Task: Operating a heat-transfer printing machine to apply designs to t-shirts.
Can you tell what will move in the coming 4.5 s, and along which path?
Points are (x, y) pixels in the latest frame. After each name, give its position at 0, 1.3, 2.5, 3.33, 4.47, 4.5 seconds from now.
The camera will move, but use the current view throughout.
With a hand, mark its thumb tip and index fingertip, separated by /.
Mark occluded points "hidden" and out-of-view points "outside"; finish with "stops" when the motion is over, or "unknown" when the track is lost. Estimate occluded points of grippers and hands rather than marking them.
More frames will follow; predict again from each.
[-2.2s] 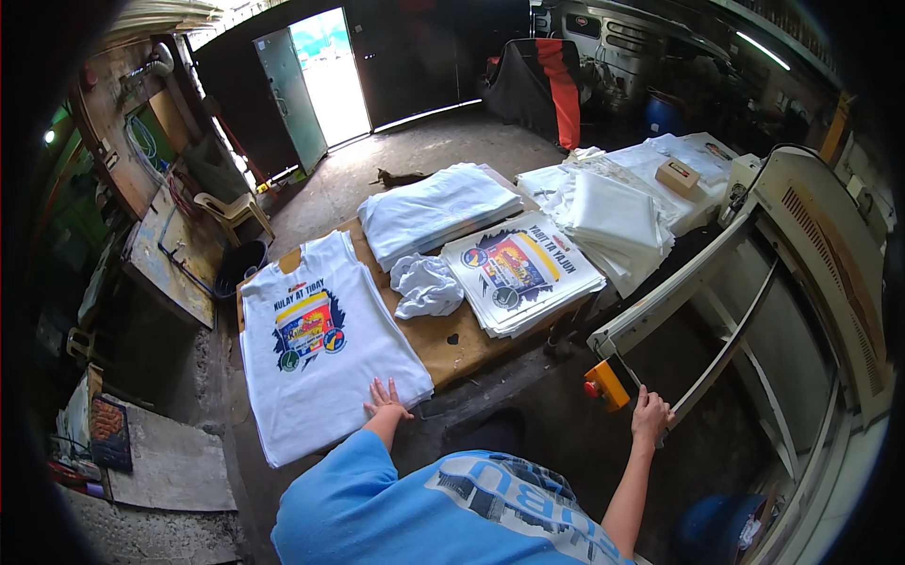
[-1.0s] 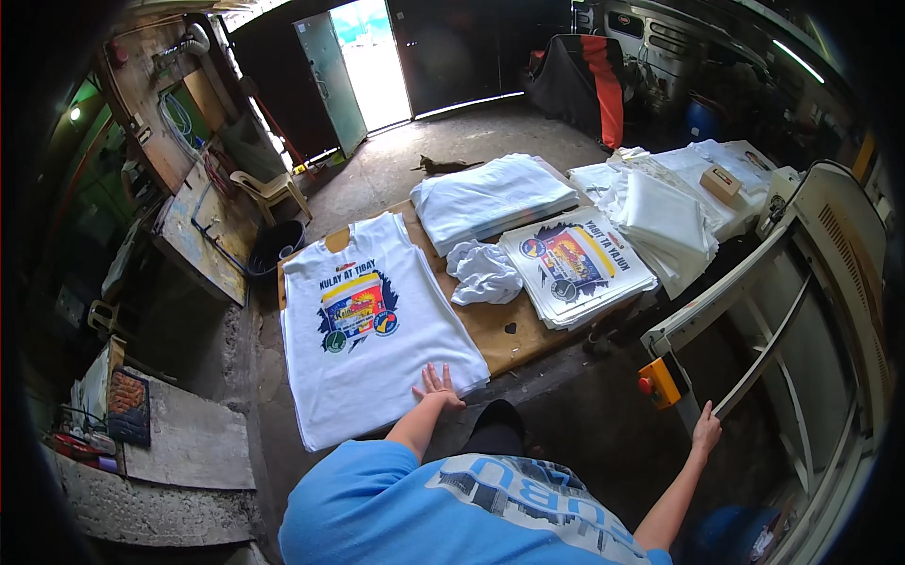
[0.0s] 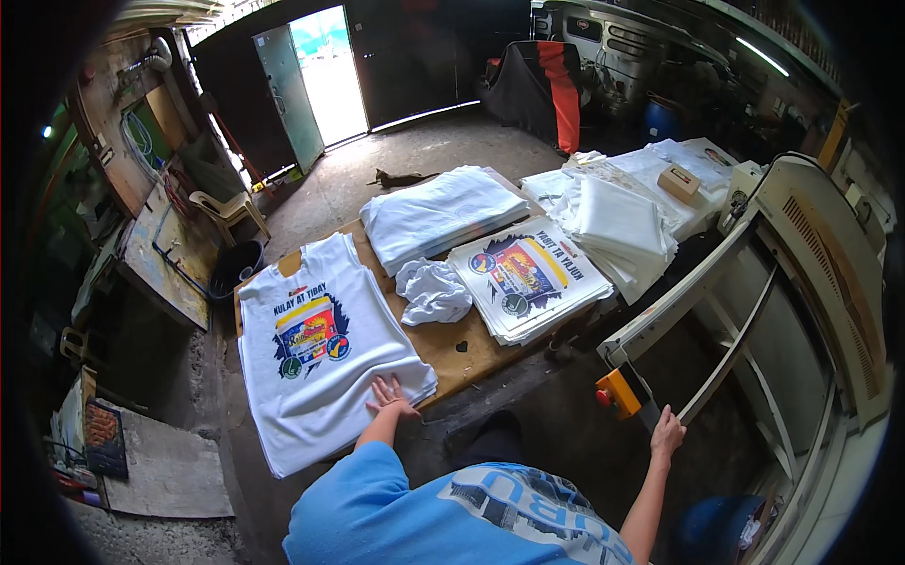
left hand: (422, 416)/(389, 375) (439, 393)/(415, 367) (423, 414)/(424, 373) stops
right hand: (669, 407)/(666, 417) (669, 407)/(666, 420) (659, 371)/(670, 371) (660, 367)/(655, 389) (657, 374)/(668, 368) (658, 375)/(665, 373)

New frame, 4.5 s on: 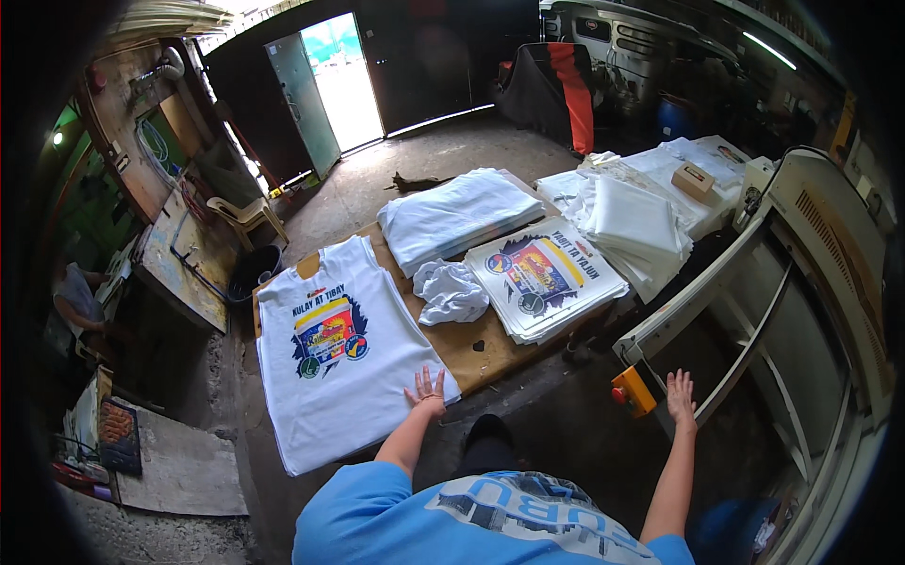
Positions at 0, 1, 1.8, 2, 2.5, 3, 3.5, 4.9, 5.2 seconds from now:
right hand: (676, 376)/(684, 374) (674, 376)/(673, 403) (684, 389)/(684, 416) stops

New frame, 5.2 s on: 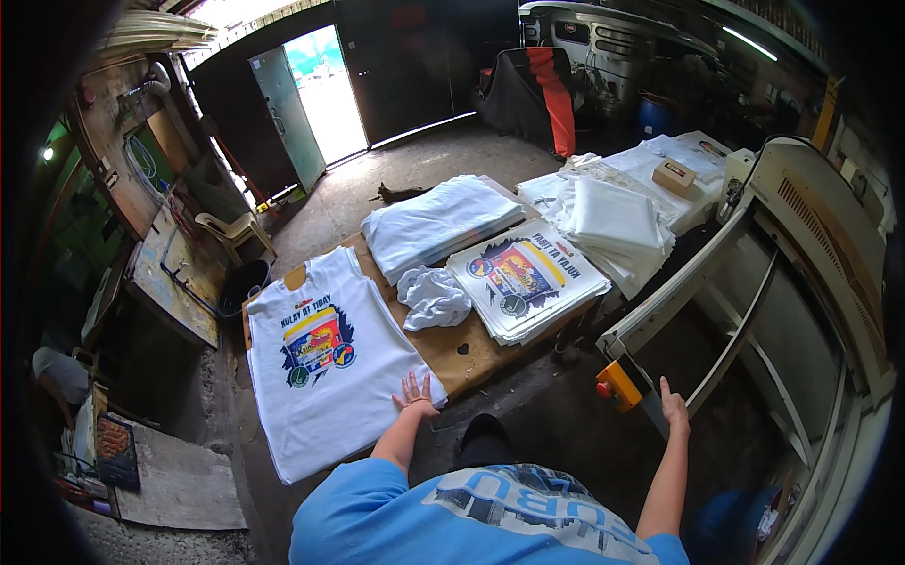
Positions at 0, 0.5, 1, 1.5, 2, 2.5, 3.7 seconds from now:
right hand: (665, 377)/(668, 400) (664, 377)/(664, 400) (662, 376)/(658, 399) (661, 378)/(656, 401) (658, 387)/(655, 400) (569, 502)/(575, 486) outside

